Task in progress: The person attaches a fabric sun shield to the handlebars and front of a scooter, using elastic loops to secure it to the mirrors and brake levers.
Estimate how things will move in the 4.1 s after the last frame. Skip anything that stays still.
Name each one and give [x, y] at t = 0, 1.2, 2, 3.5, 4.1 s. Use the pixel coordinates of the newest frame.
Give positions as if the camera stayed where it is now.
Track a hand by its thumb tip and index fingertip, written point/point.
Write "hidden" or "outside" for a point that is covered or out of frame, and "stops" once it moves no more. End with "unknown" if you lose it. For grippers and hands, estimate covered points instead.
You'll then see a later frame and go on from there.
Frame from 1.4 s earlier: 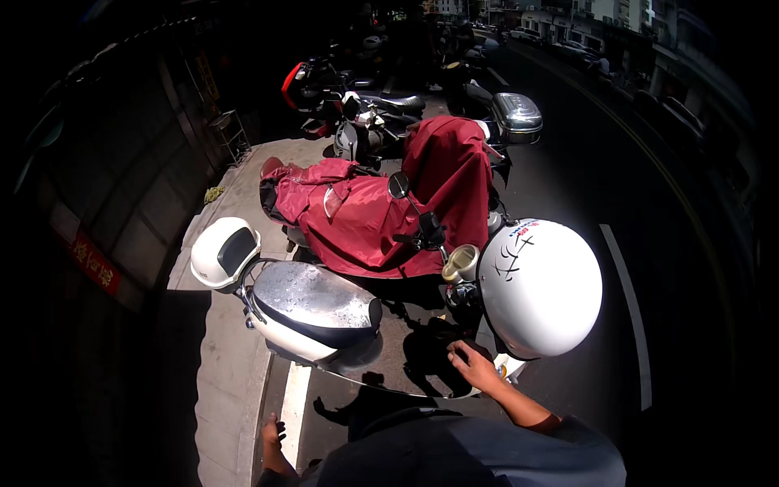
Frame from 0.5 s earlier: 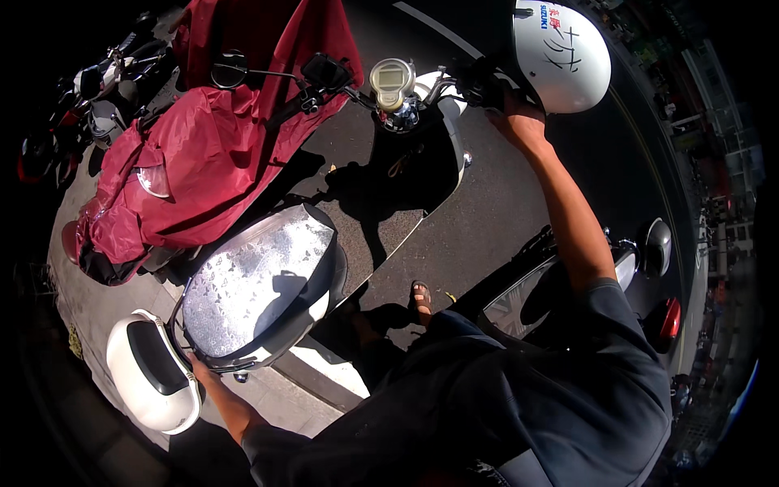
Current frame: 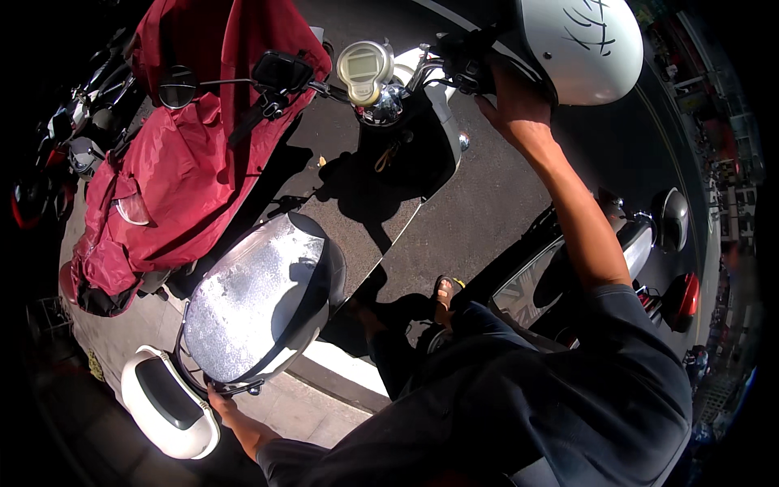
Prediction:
white scooter with silver seat cover and hanging helmet: [314, 237] [332, 166] [398, 65] outside outside
left hand: [207, 380]/[212, 373] [219, 365]/[229, 352] [273, 242]/[286, 238] [381, 62]/[387, 73] [431, 16]/[437, 29]
right hand: [481, 96]/[491, 58] [498, 88]/[516, 71] [499, 30]/[507, 18] outside outside

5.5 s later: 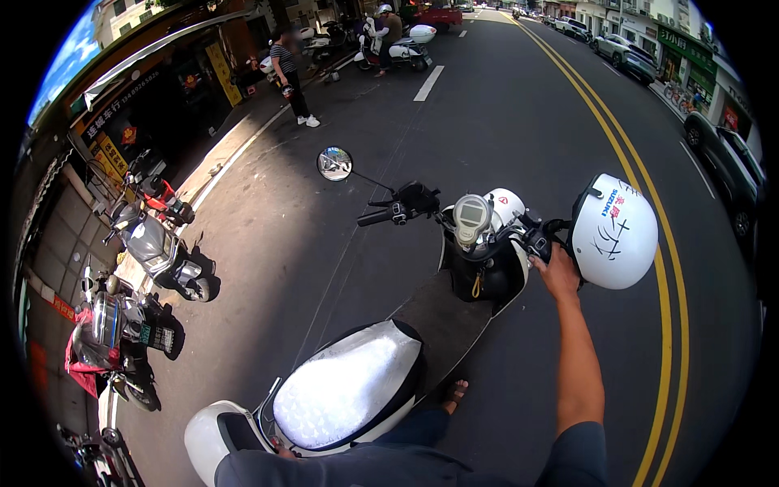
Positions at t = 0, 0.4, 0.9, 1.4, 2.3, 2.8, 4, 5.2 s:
white scooter with silver seat cover and hanging helmet: [404, 335] [466, 267] [539, 206] [557, 193] [531, 182] [515, 169] [552, 123] [557, 100]
left hand: [276, 437]/[294, 441] [333, 400]/[350, 404] [414, 345]/[426, 351] [443, 306]/[451, 315] [437, 296]/[443, 301] [435, 276]/[442, 279] [525, 192]/[523, 198] [548, 154]/[549, 156]
right hand: [530, 260]/[553, 244] [560, 199]/[572, 190] [602, 154]/[611, 149] [610, 149]/[621, 141] [590, 144]/[600, 140] [569, 135]/[578, 131] [584, 102]/[588, 100] [574, 76]/[574, 72]

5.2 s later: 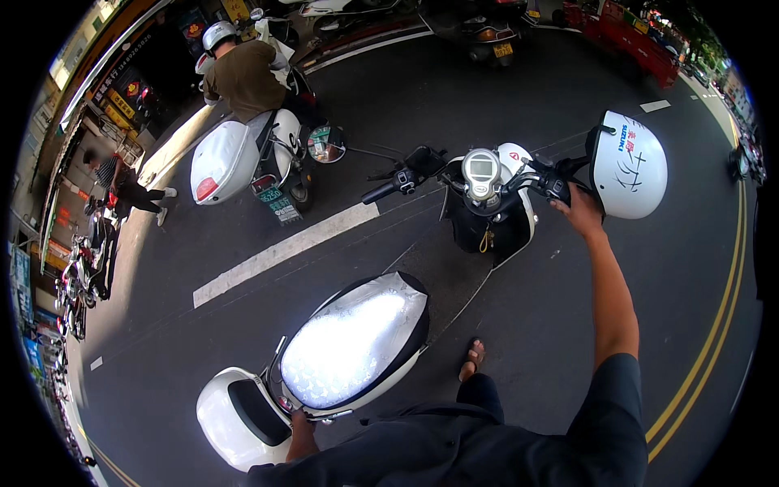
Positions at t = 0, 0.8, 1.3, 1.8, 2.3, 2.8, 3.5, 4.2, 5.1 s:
white scooter with silver seat cover and hanging helmet: [411, 290] [479, 226] [481, 209] [500, 196] [521, 177] [533, 142] [545, 121] [552, 125] [552, 120]
left hand: [298, 405]/[302, 407] [368, 367]/[371, 366] [372, 341]/[374, 339] [408, 319]/[412, 320] [450, 291]/[453, 294] [497, 247]/[498, 255] [508, 215]/[510, 220] [495, 205]/[497, 214] [598, 283]/[597, 283]
right hand: [553, 202]/[567, 178] [575, 152]/[583, 138] [564, 141]/[573, 132] [568, 143]/[574, 133] [584, 141]/[584, 132] [588, 109]/[589, 100] [588, 94]/[588, 89] [599, 92]/[596, 84] [597, 78]/[598, 71]

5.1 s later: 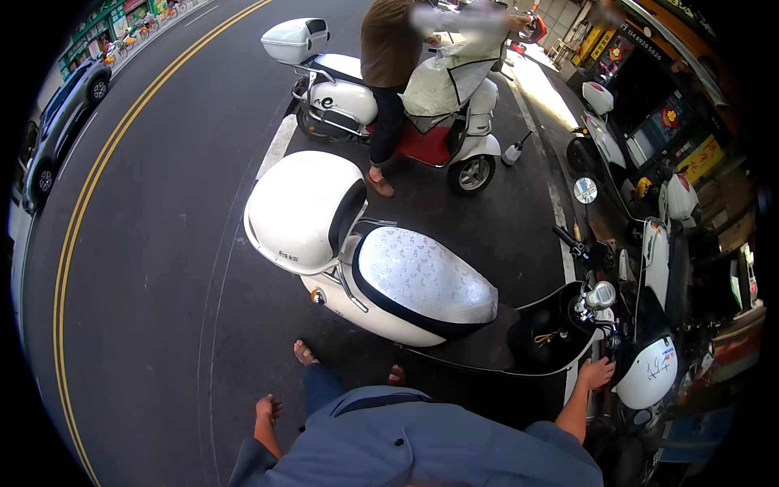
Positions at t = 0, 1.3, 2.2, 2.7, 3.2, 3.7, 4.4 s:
left hand: [274, 390]/[279, 394] [167, 246]/[172, 252] [194, 103]/[198, 110] [209, 56]/[215, 59] outside/[270, 0] [318, 7]/[320, 12] [377, 8]/[377, 12]
right hand: [593, 362]/[607, 359] [337, 161]/[347, 165] [261, 114]/[267, 118] [205, 37]/[206, 35] [279, 32]/[283, 34] [316, 3]/[318, 5] [368, 31]/[368, 36]

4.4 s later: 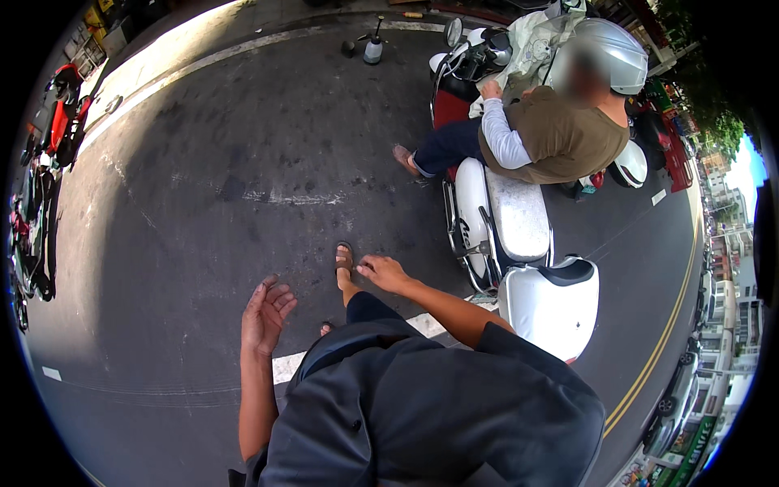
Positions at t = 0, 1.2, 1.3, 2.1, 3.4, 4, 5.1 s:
left hand: [259, 289]/[274, 281] [283, 56]/[283, 60] [289, 61]/[289, 67] [391, 38]/[390, 44] [403, 50]/[398, 52] [512, 34]/[514, 41] [560, 18]/[564, 21]
right hand: [359, 269]/[362, 264] [380, 170]/[378, 174] [382, 163]/[381, 167] [413, 142]/[409, 145] [455, 84]/[466, 99] [433, 84]/[435, 91] [511, 67]/[511, 73]

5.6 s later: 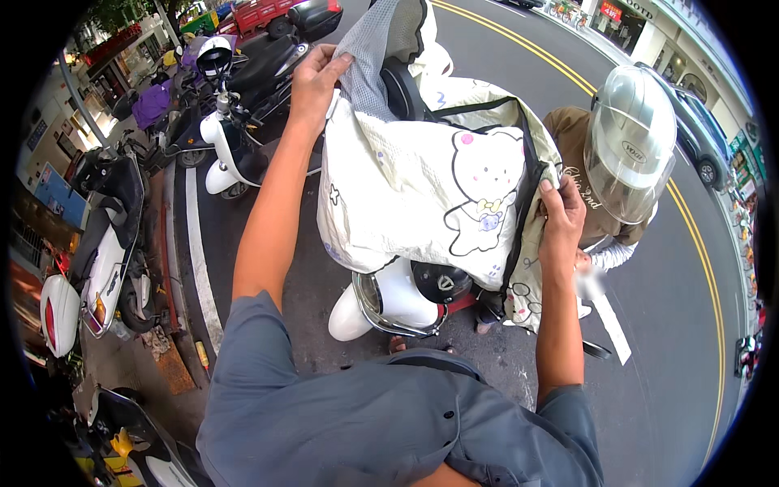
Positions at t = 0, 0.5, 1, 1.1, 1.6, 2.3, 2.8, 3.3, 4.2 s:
cream fabric sun shield with bear print: [438, 183] [433, 211] [462, 240] [464, 220] [457, 208] [529, 192] [608, 462] outside outside
left hand: [345, 58]/[346, 55] [331, 169]/[332, 160] [335, 179]/[359, 170] [320, 144]/[345, 134] [374, 136]/[400, 128] [500, 4]/outside unknown
right hand: [542, 182]/[544, 192] [444, 312]/[464, 308] [582, 285]/[574, 282] [606, 241]/[593, 244] [628, 260]/[622, 244] [747, 240]/[753, 220] unknown

